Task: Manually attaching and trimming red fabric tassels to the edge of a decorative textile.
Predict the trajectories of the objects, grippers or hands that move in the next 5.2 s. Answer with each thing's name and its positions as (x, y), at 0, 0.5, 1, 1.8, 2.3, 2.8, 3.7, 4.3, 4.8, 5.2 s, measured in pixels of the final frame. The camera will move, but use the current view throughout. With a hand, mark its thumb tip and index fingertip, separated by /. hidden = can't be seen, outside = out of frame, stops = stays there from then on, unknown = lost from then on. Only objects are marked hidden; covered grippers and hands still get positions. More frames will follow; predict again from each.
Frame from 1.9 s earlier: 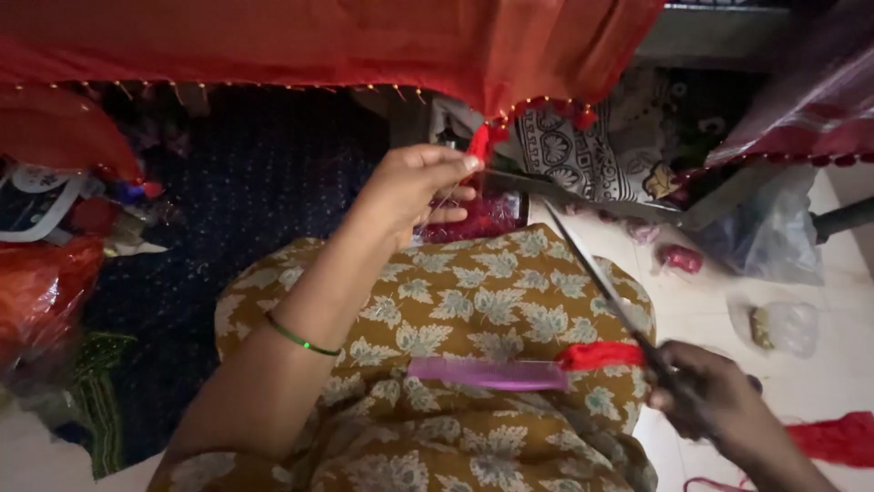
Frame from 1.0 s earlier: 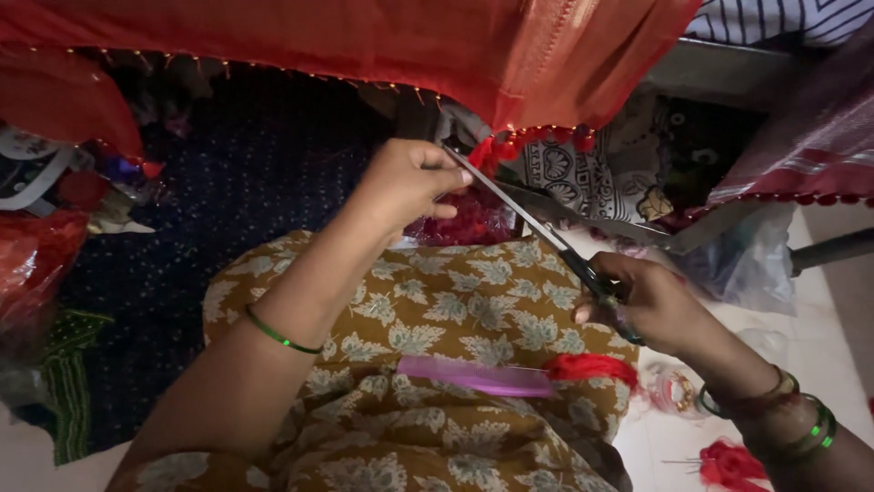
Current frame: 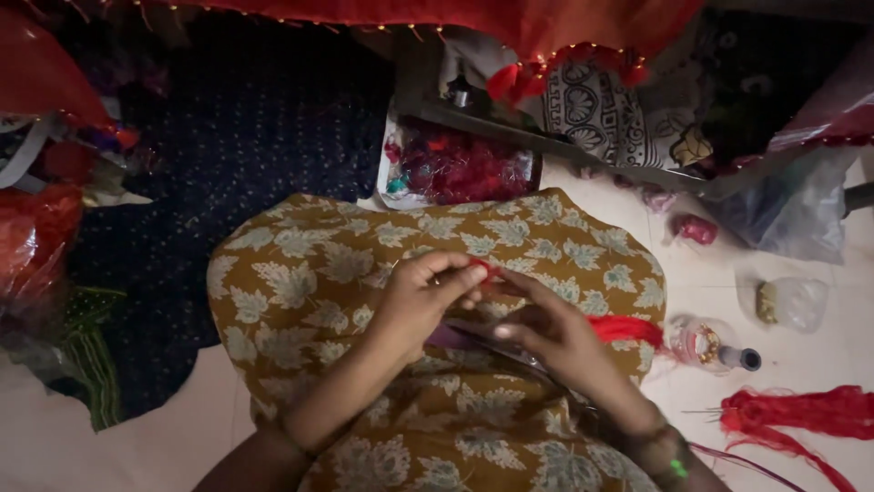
sewing needle: hidden (501, 246) (503, 244) (634, 249) (629, 266) (626, 199) hidden hidden hidden hidden
red thread tassel: (505, 83) (505, 83) (505, 83) (505, 83) (544, 157) (541, 158) (536, 196) (547, 169) (544, 194) (549, 195)
red saree with gold pattern: (417, 11) (417, 11) (417, 11) (417, 11) outside outside outside outside outside outside
left hand: (475, 277)/(479, 275) (413, 211)/(400, 175) (491, 257)/(486, 252) (475, 114)/(463, 72) (527, 127)/(524, 135) (532, 164)/(540, 172) (547, 150)/(556, 150) (531, 169)/(540, 167) (532, 175)/(548, 189) (535, 176)/(552, 191)
right hand: (506, 322)/(493, 276) (519, 260)/(511, 261) (517, 257)/(517, 247) (617, 246)/(629, 245) (633, 264)/(639, 262) (611, 227)/(625, 193) (536, 181)/(524, 189) (581, 187)/(595, 146) (578, 175)/(565, 148) (580, 171)/(569, 147)

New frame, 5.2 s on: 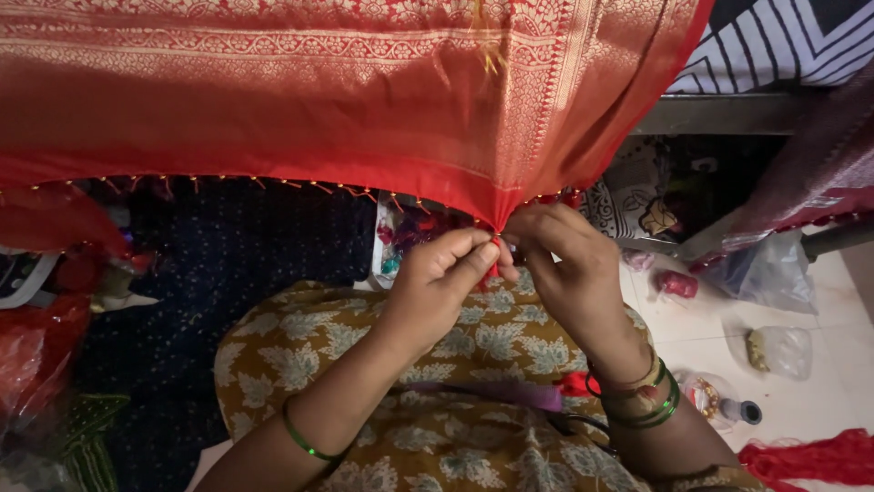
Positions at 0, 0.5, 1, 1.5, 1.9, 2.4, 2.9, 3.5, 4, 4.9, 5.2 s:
sewing needle: hidden hidden hidden (560, 226) (578, 221) (728, 327) hidden hidden hidden hidden hidden
red thread tassel: (490, 269) (507, 267) (528, 265) (528, 252) (509, 242) (459, 241) (457, 231) (497, 241) (497, 240) (512, 270) (519, 259)
red saree with gold pattern: (393, 93) (393, 92) (406, 92) (397, 98) (391, 93) (404, 135) (388, 122) (404, 97) (407, 95) (408, 91) (422, 142)
left hand: (491, 249)/(509, 261) (490, 254)/(501, 252) (518, 265)/(521, 261) (513, 257)/(513, 257) (506, 256)/(518, 258) (451, 250)/(445, 246) (447, 241)/(442, 234) (481, 255)/(488, 236) (492, 244)/(504, 243) (518, 233)/(528, 235) (519, 222)/(534, 214)
right hand: (529, 242)/(515, 224) (511, 251)/(503, 230) (546, 245)/(552, 236) (594, 199)/(605, 194) (579, 222)/(589, 218) (749, 331)/(745, 325) (712, 367)/(723, 356) (503, 256)/(509, 240) (500, 272)/(501, 257) (528, 240)/(504, 257) (526, 230)/(507, 243)

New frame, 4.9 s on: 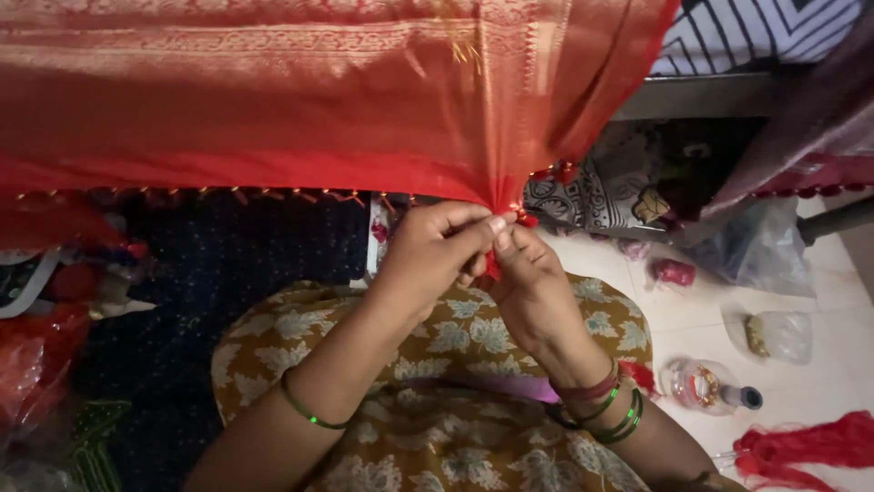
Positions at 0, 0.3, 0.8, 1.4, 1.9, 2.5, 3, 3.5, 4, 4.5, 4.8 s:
pink plastic comb: (494, 384) (494, 384) (494, 384) (443, 384) (460, 363) (453, 336) (616, 257) (597, 217) (574, 258) (478, 363) (478, 363)
red thread tassel: (492, 262) (498, 251) (476, 232) (482, 203) (473, 204) (468, 205) (486, 209) (483, 213) (473, 226) (478, 215) (490, 231)
red saree with gold pattern: (376, 89) (394, 138) hidden hidden hidden hidden (387, 108) (394, 97) (394, 90) (386, 82) (389, 83)
left hand: (496, 226)/(508, 228) (497, 215)/(512, 206) (481, 201)/(492, 195) (479, 175)/(480, 176) (479, 175)/(489, 171) (472, 177)/(489, 176) (490, 183)/(501, 186) (486, 199)/(493, 205) (479, 197)/(487, 203) (481, 222)/(490, 222) (496, 255)/(488, 255)
right hand: (506, 232)/(483, 250) (504, 223)/(486, 236) (485, 272)/(479, 271) (494, 385)/(496, 381) (490, 391)/(477, 367) (492, 347)/(464, 335) (639, 252)/(636, 248) (558, 233)/(547, 216) (537, 266)/(534, 252) (562, 273)/(555, 275) (496, 208)/(479, 222)

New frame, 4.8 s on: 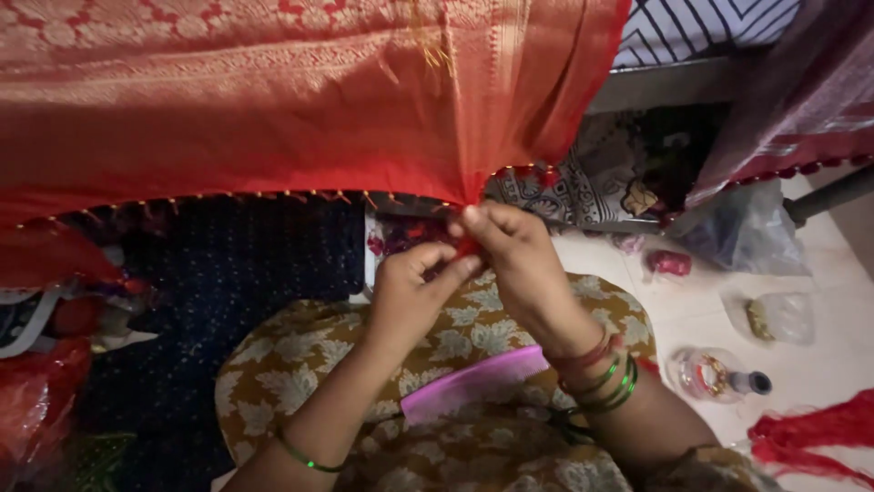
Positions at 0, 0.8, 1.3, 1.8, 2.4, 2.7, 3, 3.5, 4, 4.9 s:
red thread tassel: (464, 241) (463, 234) (466, 235) (458, 246) (468, 229) (465, 222) (470, 233) (467, 240) (458, 236) (460, 239)
red saree with gold pattern: (348, 98) (342, 102) (339, 97) (344, 101) (333, 102) (332, 106) (342, 110) (339, 101) (335, 93) (339, 90)
gold thread strand: hidden hidden hidden hidden hidden hidden (431, 87) (408, 128) (425, 175) (459, 267)
left hand: (472, 263)/(465, 264) (473, 246)/(467, 239) (466, 212)/(476, 210) (460, 237)/(448, 237) (456, 217)/(470, 214) (458, 216)/(465, 213) (469, 216)/(467, 214) (462, 220)/(474, 222) (444, 212)/(456, 209) (458, 217)/(469, 216)
right hand: (466, 217)/(451, 232) (469, 205)/(455, 219) (470, 237)/(465, 231) (474, 208)/(462, 220) (482, 237)/(474, 244) (482, 138)/(478, 139) (431, 103)/(417, 99) (488, 308)/(482, 303) (717, 221)/(719, 221) (484, 272)/(480, 258)

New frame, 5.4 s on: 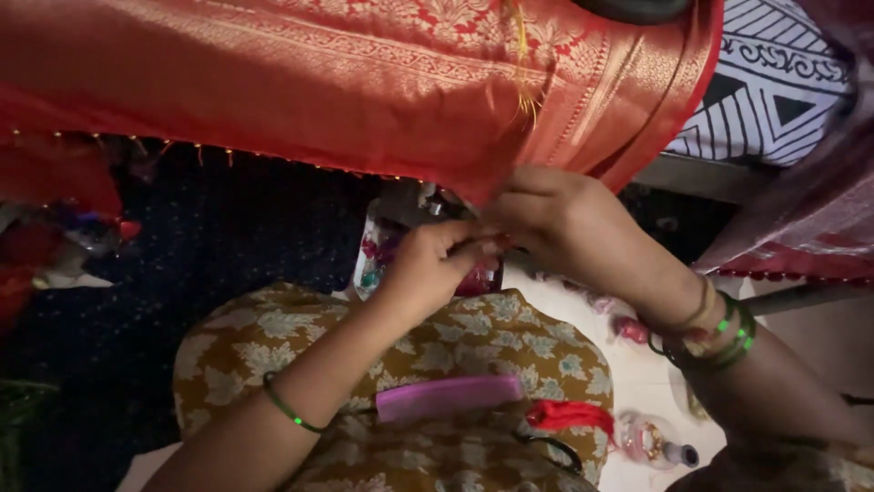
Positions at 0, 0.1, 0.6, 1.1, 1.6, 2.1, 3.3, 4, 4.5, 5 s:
red thread tassel: (492, 249) (487, 249) (462, 251) (489, 241) (492, 241) (494, 240) (495, 252) (512, 270) (507, 270) (497, 260)
red saree with gold pattern: (403, 89) (405, 86) (405, 88) (412, 91) (430, 92) (422, 94) (419, 102) (416, 109) (415, 106) (408, 103)
gold thread strand: hidden hidden hidden (502, 249) (502, 247) (502, 244) (491, 243) (478, 233) (468, 239) (475, 233)
left hand: (491, 245)/(502, 233) (485, 243)/(486, 231) (490, 242)/(487, 228) (483, 249)/(484, 239) (475, 247)/(473, 252) (475, 252)/(477, 238) (484, 256)/(474, 245) (457, 223)/(453, 224) (453, 216)/(446, 231) (462, 233)/(457, 226)
right hand: (504, 226)/(497, 214) (492, 239)/(476, 214) (498, 210)/(489, 197) (536, 266)/(511, 254) (498, 214)/(495, 206) (527, 259)/(520, 239) (504, 241)/(497, 246) (499, 247)/(498, 252) (497, 246)/(495, 253) (493, 246)/(492, 245)

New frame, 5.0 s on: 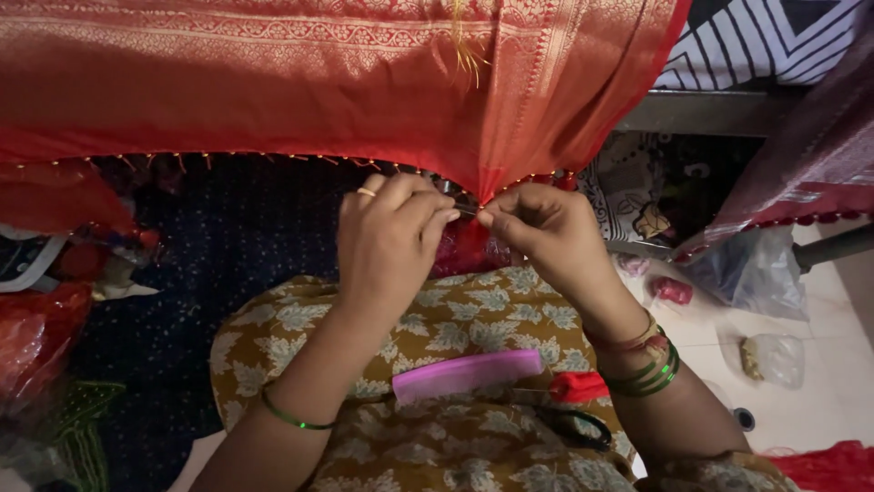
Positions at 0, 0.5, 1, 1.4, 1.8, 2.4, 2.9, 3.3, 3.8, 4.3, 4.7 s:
red thread tassel: (472, 239) (471, 217) (480, 234) stops
gold thread strand: (467, 209) (474, 209) hidden hidden hidden hidden (477, 229) (480, 217) (484, 213) (493, 224) (500, 233)
left hand: (452, 210)/(447, 203) (480, 234)/(476, 227) (476, 232)/(474, 227) (463, 233)/(463, 224) (477, 250)/(471, 252) (456, 233)/(492, 199) (455, 221)/(445, 229) (451, 214)/(443, 215) (483, 231)/(482, 224) (472, 229)/(463, 219) (490, 238)/(491, 231)
right hand: (488, 220)/(488, 220) (487, 214)/(493, 209) (505, 213)/(493, 199) (486, 234)/(469, 205) (502, 226)/(504, 219) (491, 247)/(488, 243) (521, 245)/(492, 232) (526, 235)/(499, 215) (501, 214)/(499, 203) (492, 229)/(482, 205) (507, 251)/(503, 225)

